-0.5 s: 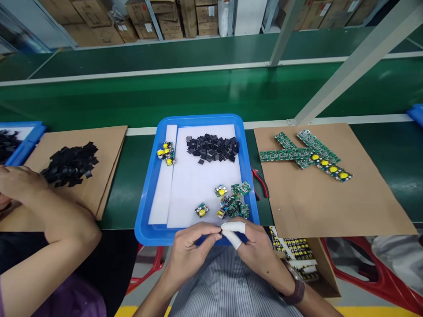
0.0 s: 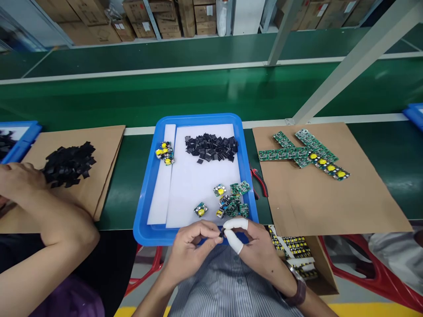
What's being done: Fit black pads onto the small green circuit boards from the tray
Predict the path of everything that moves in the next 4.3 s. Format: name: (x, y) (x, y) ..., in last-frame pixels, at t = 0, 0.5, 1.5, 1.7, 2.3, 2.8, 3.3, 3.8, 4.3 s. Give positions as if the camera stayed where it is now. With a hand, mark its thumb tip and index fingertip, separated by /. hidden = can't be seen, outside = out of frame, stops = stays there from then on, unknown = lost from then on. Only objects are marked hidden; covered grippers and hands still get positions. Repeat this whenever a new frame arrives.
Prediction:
black square pad: (222, 233) (221, 235) (221, 234) (221, 232) (224, 237) (228, 240) (229, 228) (223, 218) (221, 222)
small green circuit board with yellow part: (201, 210) (201, 210) (201, 210) (201, 210) (201, 210) (201, 210) (206, 216) (214, 222) (217, 223)
left hand: (219, 239)/(218, 240) (218, 240)/(218, 243) (219, 241)/(219, 241) (212, 240)/(223, 235) (220, 246)/(227, 236) (218, 253)/(219, 228) (200, 220)/(200, 198) (211, 233)/(209, 221) (220, 236)/(215, 220)
right hand: (229, 232)/(223, 228) (229, 236)/(224, 235) (227, 235)/(221, 232) (226, 239)/(220, 225) (230, 241)/(227, 228) (232, 243)/(229, 239) (233, 229)/(232, 220) (228, 223)/(226, 219) (227, 225)/(222, 226)

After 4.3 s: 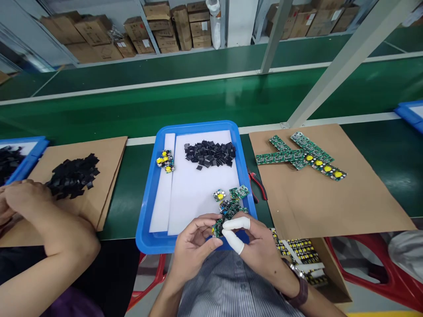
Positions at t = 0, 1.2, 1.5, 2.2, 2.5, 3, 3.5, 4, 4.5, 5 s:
small green circuit board with yellow part: (217, 228) (221, 232) (223, 234) (221, 231) (218, 231) (216, 232) (213, 229) (173, 187) (165, 175) (158, 175)
black square pad: hidden hidden hidden (175, 179) (175, 179) (175, 179) (175, 179) (175, 179) (175, 179) (197, 194)
left hand: (221, 241)/(216, 225) (227, 243)/(223, 229) (226, 246)/(225, 233) (226, 239)/(224, 226) (224, 237)/(220, 224) (222, 236)/(215, 223) (222, 233)/(216, 219) (174, 194)/(175, 181) (169, 185)/(171, 179) (193, 200)/(196, 192)
right hand: (227, 230)/(222, 231) (230, 233)/(228, 234) (232, 237)/(230, 239) (227, 233)/(223, 224) (228, 243)/(220, 227) (226, 244)/(214, 231) (228, 239)/(218, 227) (234, 234)/(227, 227) (230, 237)/(223, 234) (230, 234)/(222, 231)

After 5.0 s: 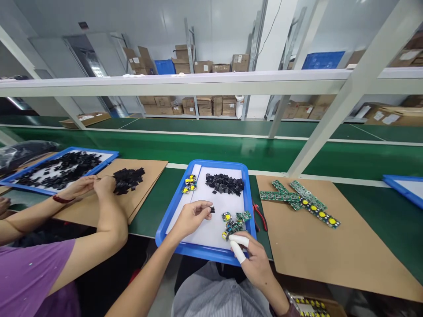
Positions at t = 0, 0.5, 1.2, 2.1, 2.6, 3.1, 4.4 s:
black square pad: (212, 210) (222, 218) (237, 224) (210, 215) (202, 212) (193, 209) (193, 209)
black square pad: (214, 192) (214, 192) (214, 192) (214, 192) (214, 192) hidden (242, 250)
left hand: (210, 208)/(212, 206) (220, 221)/(220, 221) (235, 222)/(236, 221) (209, 217)/(212, 218) (202, 200)/(207, 198) (222, 208)/(226, 215) (224, 238)/(227, 223)
right hand: (234, 244)/(228, 240) (236, 241)/(232, 237) (244, 234)/(242, 224) (240, 237)/(238, 226) unknown

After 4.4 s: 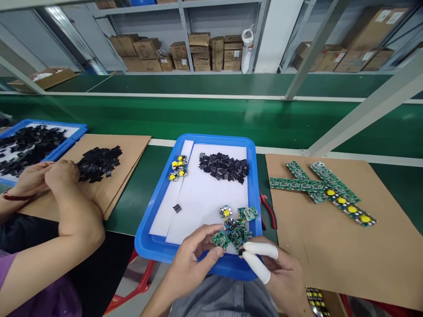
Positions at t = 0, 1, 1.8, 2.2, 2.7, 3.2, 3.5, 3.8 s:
black square pad: (241, 252) (224, 243) stops
small green circuit board with yellow part: (221, 240) (220, 248) (220, 246) (220, 247) (219, 249) (222, 247) (220, 248) (220, 242)
left hand: (220, 247)/(224, 227) (222, 256)/(226, 243) (221, 253)/(224, 241) (221, 255)/(224, 243) (221, 257)/(226, 245) (219, 254)/(225, 241) (218, 255)/(226, 245) (218, 254)/(220, 236)
right hand: (246, 258)/(247, 250) (231, 249)/(228, 251) (230, 249)/(226, 252) (229, 249)/(226, 251) (230, 248)/(225, 244) (232, 248)/(226, 247) (230, 248)/(224, 245) (227, 259)/(225, 242)

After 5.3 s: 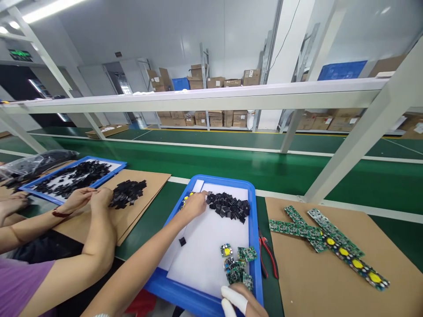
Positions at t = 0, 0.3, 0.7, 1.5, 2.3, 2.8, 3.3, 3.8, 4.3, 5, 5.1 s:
small green circuit board with yellow part: (226, 250) (226, 250) (226, 250) (222, 265) (228, 279) (227, 280) (229, 281) (229, 278) (226, 274) stops
black square pad: hidden (218, 240) (232, 301) (248, 281) (237, 272) (233, 275) (233, 278) (232, 277) (228, 278) hidden hidden
left hand: (210, 201)/(208, 196) (213, 238)/(218, 242) (230, 306)/outside (219, 263)/(224, 255) (225, 292)/(226, 277) (226, 295)/(229, 271) (228, 298)/(231, 273) (228, 294)/(230, 273) (224, 290)/(226, 268) (226, 293)/(229, 272) (226, 295)/(231, 274)

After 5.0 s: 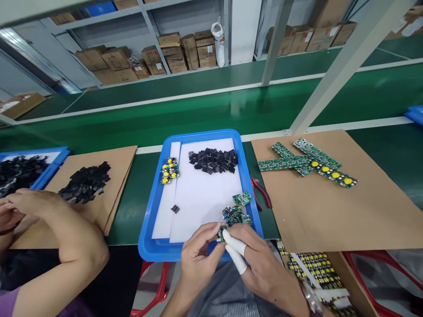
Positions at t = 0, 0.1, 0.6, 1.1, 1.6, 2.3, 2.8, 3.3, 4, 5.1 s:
small green circuit board with yellow part: (223, 233) (222, 234) (172, 164) (178, 159) (184, 155) stops
black square pad: hidden hidden hidden (201, 170) (243, 250) (246, 229) (230, 230) stops
small green circuit board with yellow part: hidden hidden hidden hidden hidden (224, 225) (225, 231) stops
left hand: (226, 242)/(225, 227) (226, 244)/(227, 229) (175, 164)/(177, 160) (199, 172)/(201, 173) (233, 257)/(243, 257) (225, 229)/(220, 230) (227, 243)/(222, 229) (229, 243)/(225, 228) (230, 241)/(227, 226) (231, 245)/(227, 231)
right hand: (238, 248)/(220, 237) (239, 251)/(222, 238) (240, 241)/(232, 231) (243, 239)/(231, 233) (245, 252)/(235, 243) (249, 234)/(248, 226) (237, 236)/(230, 230) (237, 235)/(231, 233) (235, 231)/(234, 233) (230, 234)/(229, 232)

